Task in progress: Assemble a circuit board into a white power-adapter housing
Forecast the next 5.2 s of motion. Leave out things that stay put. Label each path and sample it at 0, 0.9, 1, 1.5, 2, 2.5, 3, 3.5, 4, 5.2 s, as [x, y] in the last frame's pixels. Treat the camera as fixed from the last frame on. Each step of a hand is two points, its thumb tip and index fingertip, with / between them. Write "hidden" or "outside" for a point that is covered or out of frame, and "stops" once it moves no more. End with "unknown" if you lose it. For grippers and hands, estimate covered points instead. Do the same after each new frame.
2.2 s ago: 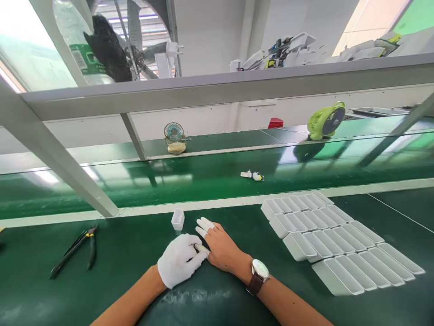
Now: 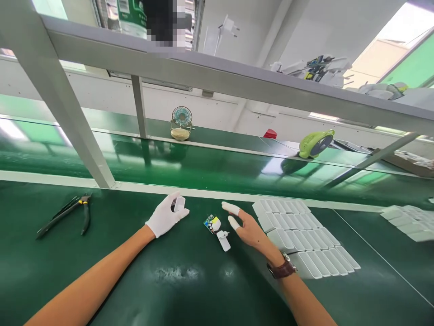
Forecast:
white power-adapter housing: [179, 205] [182, 221] [183, 222] [187, 227] [187, 230] [187, 230] [187, 231] [188, 230] [192, 232] [191, 221]
circuit board with wired plug cap: [213, 224] [207, 221] [207, 223] [201, 226] [199, 228] [198, 228] [199, 228] [199, 228] [200, 230] [192, 214]
left hand: [186, 209]/[180, 192] [186, 229]/[188, 206] [186, 231]/[190, 207] [190, 234]/[192, 211] [191, 234]/[194, 213] [192, 232]/[194, 214] [191, 230]/[195, 215] [192, 229]/[196, 214] [191, 230]/[201, 216] [181, 222]/[186, 204]
right hand: [229, 219]/[221, 207] [212, 231]/[209, 209] [212, 232]/[210, 213] [208, 236]/[206, 218] [207, 239]/[203, 217] [206, 238]/[203, 218] [207, 240]/[204, 220] [207, 239]/[205, 217] [203, 241]/[202, 219] [198, 229]/[188, 220]

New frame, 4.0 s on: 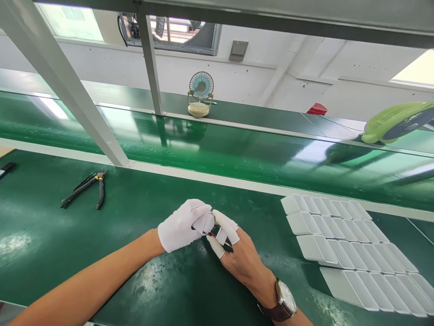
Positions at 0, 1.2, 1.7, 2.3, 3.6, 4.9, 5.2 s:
white power-adapter housing: [203, 223] [202, 211] [197, 212] [204, 220] [208, 209] stops
circuit board with wired plug cap: [212, 224] [204, 205] hidden hidden hidden hidden hidden
black tweezers: [83, 181] [83, 181] [83, 181] [83, 181] hidden [196, 216] [239, 204]
left hand: [202, 220]/[214, 209] [189, 212]/[198, 191] [194, 210]/[198, 202] [207, 232]/[207, 200] [178, 192]/[180, 184] [201, 219]/[201, 214] [213, 219]/[198, 189]
right hand: [214, 235]/[215, 212] [209, 221]/[197, 211] [203, 224]/[194, 214] [211, 211]/[203, 210] [217, 216]/[219, 206] [215, 262]/[192, 264] [250, 212]/[242, 203]

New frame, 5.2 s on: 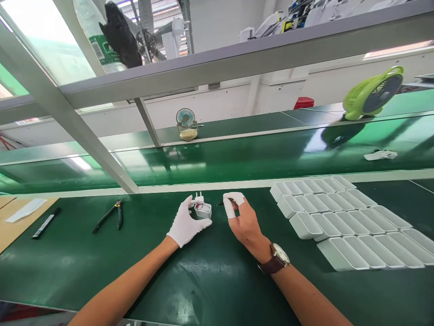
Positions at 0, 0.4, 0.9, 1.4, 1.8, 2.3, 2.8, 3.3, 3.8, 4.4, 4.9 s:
white power-adapter housing: [203, 211] [179, 207] [181, 220] [184, 226] [184, 224] [184, 225] [183, 225] [184, 227] [185, 228] [185, 234] [184, 225]
black tweezers: [229, 202] [224, 207] [209, 229] [205, 234] [210, 230] [206, 234] [204, 226] [201, 231] [199, 232] [198, 231] [205, 219]
left hand: [208, 218]/[193, 197] [177, 191]/[178, 199] [178, 202]/[181, 209] [183, 209]/[187, 214] [183, 209]/[188, 212] [181, 208]/[186, 213] [181, 208]/[186, 211] [182, 208]/[186, 214] [183, 209]/[186, 215] [187, 217]/[185, 220] [180, 206]/[186, 211]
right hand: [227, 202]/[221, 197] [216, 206]/[212, 207] [198, 228]/[192, 221] [197, 234]/[190, 228] [199, 230]/[195, 228] [198, 235]/[190, 228] [199, 232]/[192, 222] [197, 233]/[188, 228] [197, 237]/[187, 229] [195, 237]/[188, 233] [202, 223]/[198, 221]

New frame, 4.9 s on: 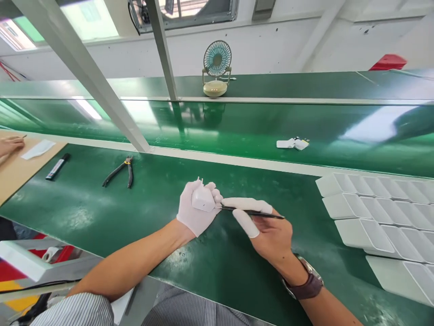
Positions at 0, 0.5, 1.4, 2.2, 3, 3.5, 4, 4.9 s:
white power-adapter housing: [203, 199] [197, 194] [212, 197] [213, 198] [213, 198] [226, 201] [248, 191] [273, 193]
black tweezers: [252, 213] [250, 205] [272, 202] [108, 172] [111, 172] stops
circuit board with wired plug cap: [298, 143] [298, 143] [298, 143] [298, 143] [298, 143] [298, 143] [271, 162] [238, 184]
left hand: [202, 180]/[209, 187] [193, 174]/[203, 184] [217, 200]/[201, 159] [107, 161]/[109, 159] [146, 168]/[145, 160] [220, 209]/[226, 184] unknown
right hand: [234, 209]/[229, 206] [237, 204]/[232, 197] [260, 203]/[265, 179] [222, 215]/[231, 191] [220, 210]/[227, 184] [231, 205]/[228, 203] [245, 191]/[241, 180] [268, 180]/[260, 186]

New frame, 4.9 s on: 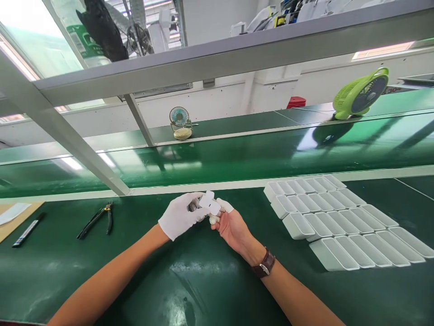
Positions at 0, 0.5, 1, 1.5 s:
white power-adapter housing: [211, 206] [180, 178] [156, 173] [147, 176]
circuit board with wired plug cap: [194, 206] [200, 212] stops
left hand: [206, 208]/[205, 195] [181, 181]/[178, 179] [162, 176]/[152, 172] [191, 204]/[197, 216]
right hand: [216, 198]/[212, 204] [209, 206]/[210, 195] [212, 221]/[204, 202] [217, 206]/[212, 198]

